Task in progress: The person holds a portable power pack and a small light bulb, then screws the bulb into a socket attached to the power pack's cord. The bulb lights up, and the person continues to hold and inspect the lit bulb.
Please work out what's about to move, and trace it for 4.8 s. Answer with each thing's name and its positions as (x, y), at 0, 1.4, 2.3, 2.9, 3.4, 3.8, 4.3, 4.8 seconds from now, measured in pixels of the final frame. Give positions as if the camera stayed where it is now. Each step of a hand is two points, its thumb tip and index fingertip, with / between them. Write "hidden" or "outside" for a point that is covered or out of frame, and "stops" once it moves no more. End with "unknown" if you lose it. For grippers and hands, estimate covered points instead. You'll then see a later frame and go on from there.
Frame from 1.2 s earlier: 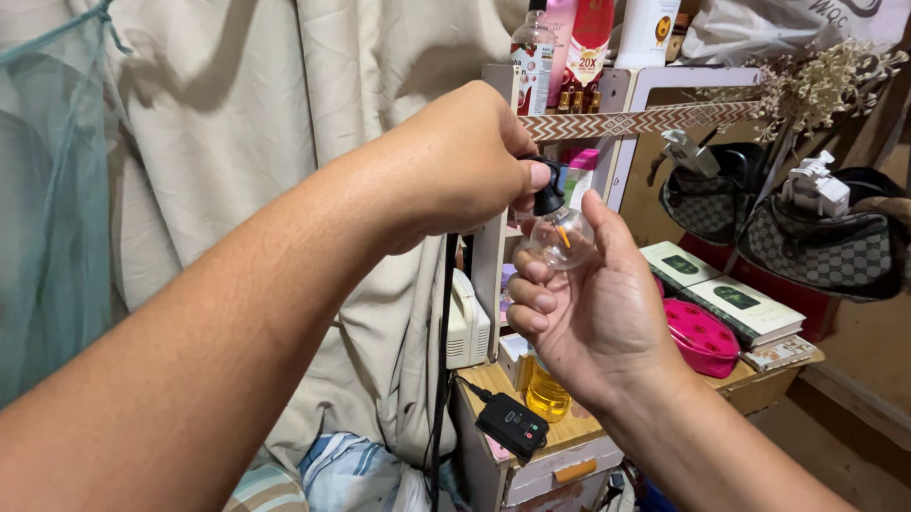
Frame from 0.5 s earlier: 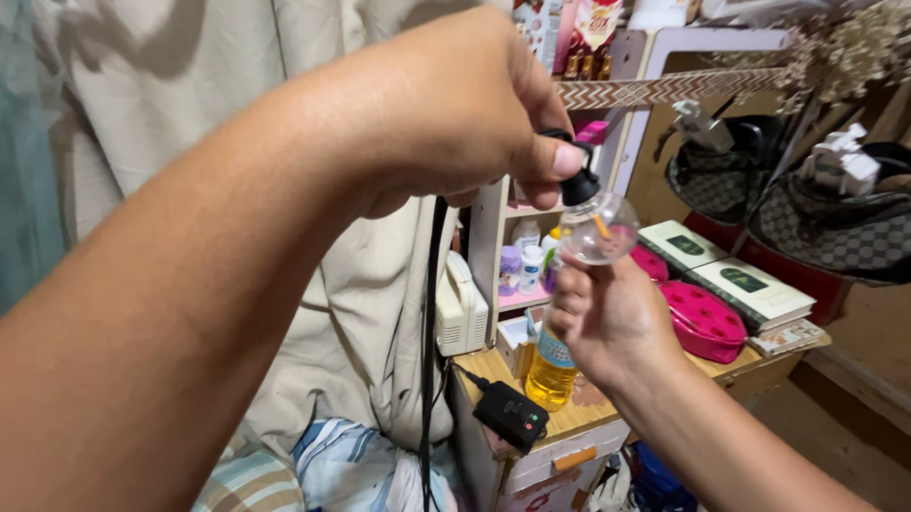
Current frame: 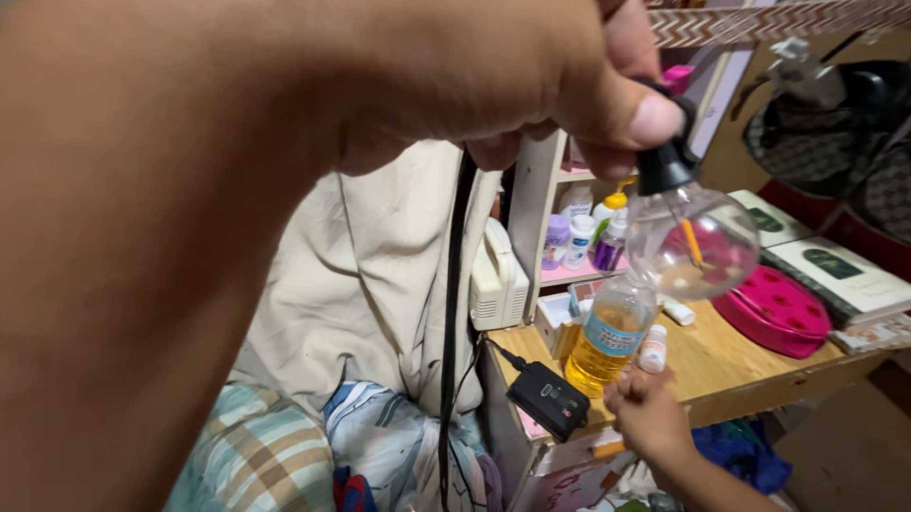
small clear globe light bulb: (692, 242) (629, 224) (695, 194) (574, 44) outside (450, 83) (438, 82) (432, 74)
black bulb socket with cord: (665, 149) (610, 139) (713, 7) outside outside outside outside outside
left hand: (646, 127)/(618, 118) (582, 99)/(574, 92) outside outside outside outside outside outside
right hand: (612, 399)/(614, 393) (608, 460)/(585, 422) (679, 415)/(674, 344) (721, 355)/(754, 269) (701, 263)/(751, 151) (676, 249)/(732, 125) (674, 231)/(727, 101) outside

